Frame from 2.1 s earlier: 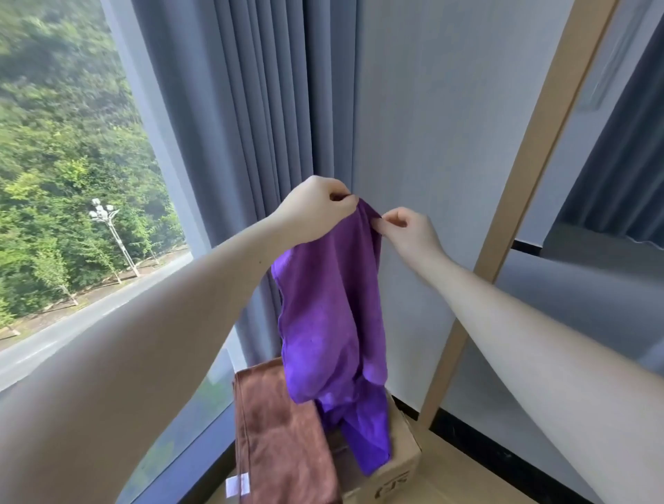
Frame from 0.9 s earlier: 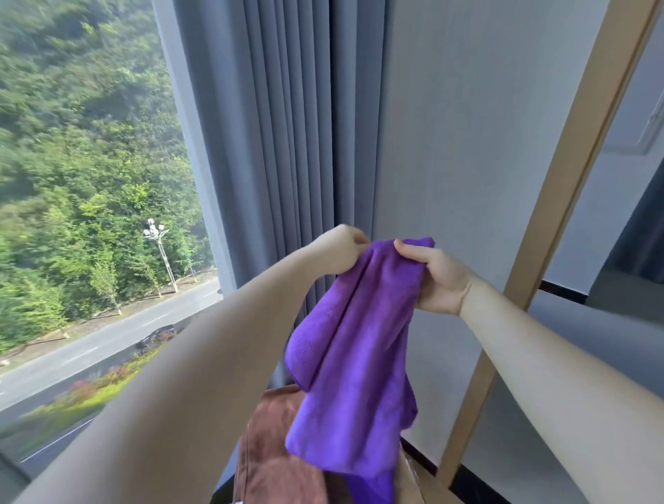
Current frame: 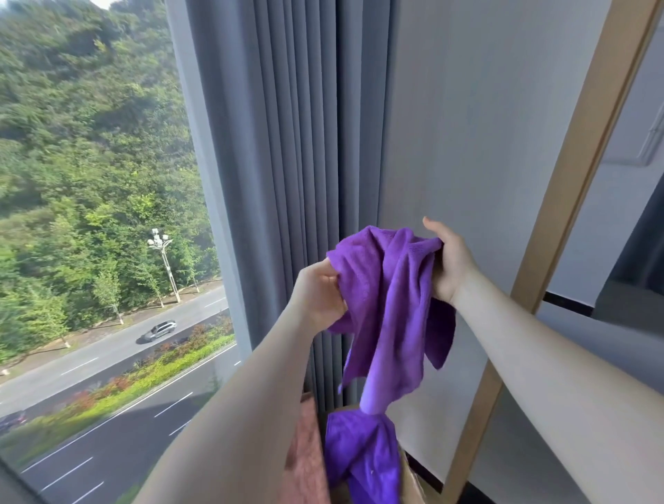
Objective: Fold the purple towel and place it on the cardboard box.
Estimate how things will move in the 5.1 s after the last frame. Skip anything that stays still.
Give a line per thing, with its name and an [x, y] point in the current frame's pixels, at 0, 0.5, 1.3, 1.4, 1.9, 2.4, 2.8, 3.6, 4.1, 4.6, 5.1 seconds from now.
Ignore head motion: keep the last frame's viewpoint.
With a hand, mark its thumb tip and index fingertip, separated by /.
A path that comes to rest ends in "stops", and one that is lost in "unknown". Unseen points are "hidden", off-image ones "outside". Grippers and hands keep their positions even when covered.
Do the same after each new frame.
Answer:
purple towel: [389, 307] [366, 281] [334, 277] [333, 277] [336, 263] [348, 277] [342, 274] [326, 271] [354, 263] [357, 273] [369, 273]
left hand: [345, 277]/[352, 264] [356, 208]/[359, 189] [266, 171]/[263, 154] [262, 173]/[252, 151] [248, 164]/[255, 168] [256, 183]/[267, 164] [255, 178]/[264, 161] [244, 174]/[255, 156] [257, 188]/[260, 181] [251, 197]/[251, 200] [255, 196]/[261, 205]
right hand: [419, 220]/[397, 239] [394, 248]/[380, 250] [428, 205]/[424, 213] [429, 206]/[427, 212] [436, 197]/[433, 193] [454, 202]/[457, 199] [449, 222]/[454, 218] [441, 213]/[438, 201] [450, 202]/[451, 184] [455, 194]/[459, 189] [465, 193]/[464, 195]

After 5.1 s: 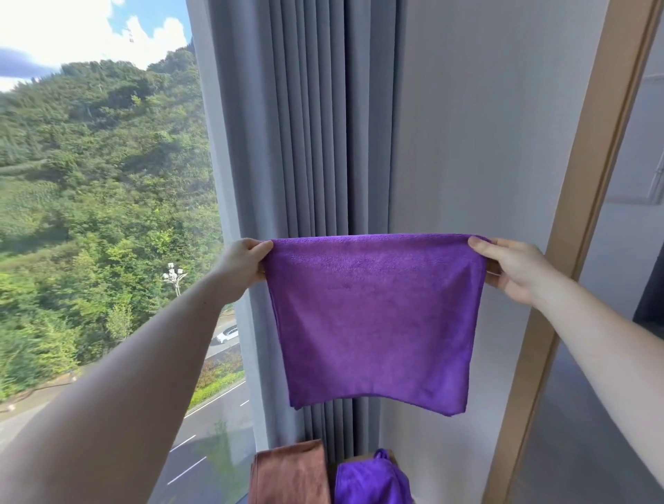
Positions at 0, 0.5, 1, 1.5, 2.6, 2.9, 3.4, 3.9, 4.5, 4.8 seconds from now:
purple towel: [378, 318] [376, 362] [369, 353] [382, 351] [388, 341] [383, 316] [392, 318] [395, 305] [422, 337] [427, 347]
left hand: [271, 244]/[276, 252] [295, 270]/[304, 262] [356, 266]/[358, 267] [392, 275]/[375, 282] [352, 263]/[346, 270] [349, 230]/[354, 242] [355, 229]/[352, 236] [353, 223]/[349, 214] [429, 250]/[409, 249] [428, 244]/[418, 260]
right hand: [468, 242]/[466, 243] [454, 270]/[446, 262] [406, 263]/[394, 264] [380, 263]/[384, 264] [417, 269]/[426, 276] [423, 249]/[427, 254] [429, 240]/[438, 218] [429, 231]/[429, 233] [396, 252]/[398, 248] [425, 264]/[427, 253]

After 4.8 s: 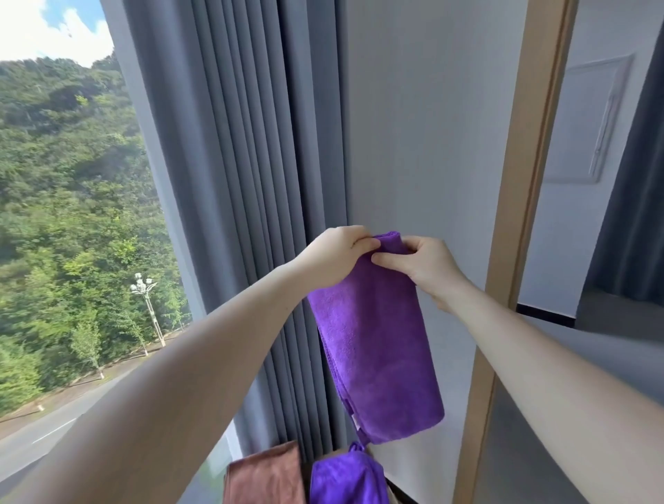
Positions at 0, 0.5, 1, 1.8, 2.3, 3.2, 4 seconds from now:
purple towel: [379, 341] [369, 332] [347, 328] [312, 368] [300, 419] outside outside
left hand: [373, 238]/[366, 254] [387, 232]/[375, 236] [359, 221]/[351, 226] [332, 274]/[325, 276] [246, 391]/[235, 394] [204, 474]/[211, 463] [232, 445]/[234, 449]
right hand: [372, 258]/[373, 247] [374, 318]/[368, 307] [360, 390]/[358, 377] [324, 310]/[325, 308] [310, 371]/[311, 369] [277, 471]/[277, 468] [281, 449]/[285, 461]

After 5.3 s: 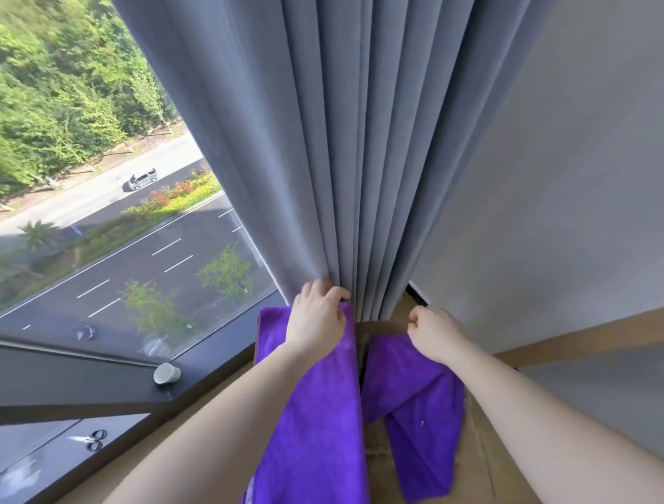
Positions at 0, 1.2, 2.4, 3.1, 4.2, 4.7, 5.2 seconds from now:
purple towel: [316, 410] outside stops
purple towel: [417, 407] [424, 422] outside outside hidden outside outside
left hand: [333, 310]/[344, 297] [411, 377]/[413, 350] [424, 356]/[459, 310] unknown
right hand: [413, 322]/[411, 318] [443, 386]/[432, 371] [497, 420]/[536, 433] unknown

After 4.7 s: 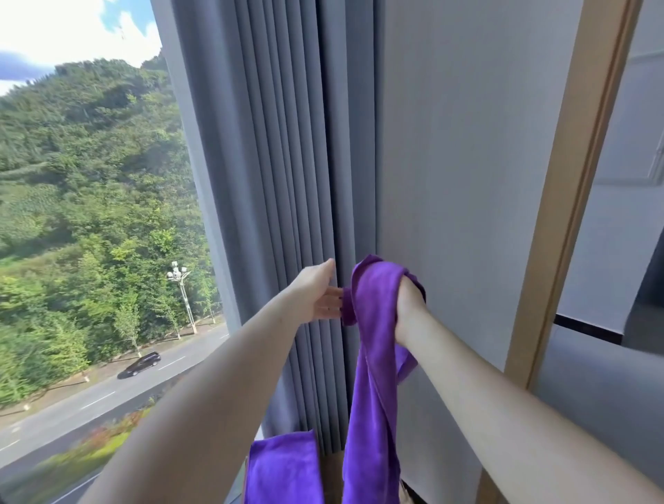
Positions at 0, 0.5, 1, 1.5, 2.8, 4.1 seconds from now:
purple towel: [376, 358] [384, 342] [372, 349] [347, 337] [368, 345] [383, 315]
left hand: [333, 261]/[339, 280] [365, 300]/[367, 319] [333, 252]/[349, 258] [288, 225]/[284, 226] [284, 241]/[279, 246] [280, 243]/[275, 249]
right hand: [400, 291]/[402, 304] [395, 256]/[383, 254] [384, 266]/[375, 287] [416, 275]/[420, 284] [445, 255]/[439, 250] [470, 232]/[471, 228]

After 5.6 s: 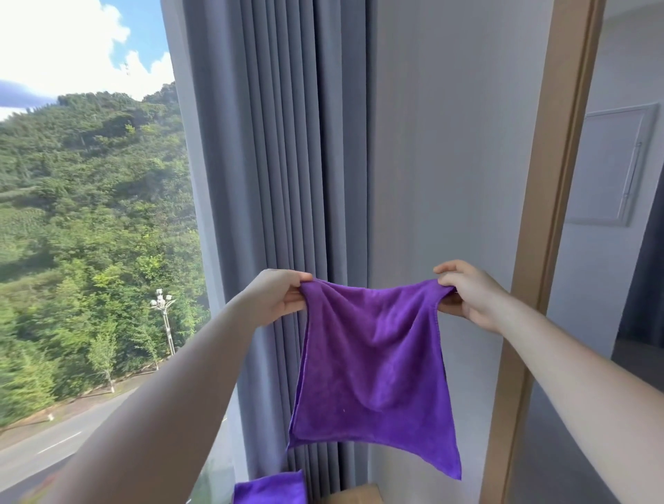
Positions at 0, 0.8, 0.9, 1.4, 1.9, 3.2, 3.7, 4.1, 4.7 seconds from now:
purple towel: [373, 366] [375, 375] [380, 375] [357, 372] [368, 379] [375, 342] [385, 351] [392, 354] [386, 350]
left hand: [308, 284]/[315, 281] [389, 295]/[375, 294] [386, 287]/[376, 292] [376, 284]/[371, 284] [334, 306]/[319, 311] [330, 257]/[335, 253] [334, 265]/[328, 253] [407, 251]/[391, 260] [415, 237]/[401, 243]
right hand: [441, 284]/[433, 275] [376, 281]/[381, 287] [377, 276]/[382, 284] [403, 337]/[401, 334] [401, 307]/[417, 312] [399, 266]/[395, 274] [396, 260]/[394, 271] [382, 264]/[378, 267] [404, 356]/[393, 341]

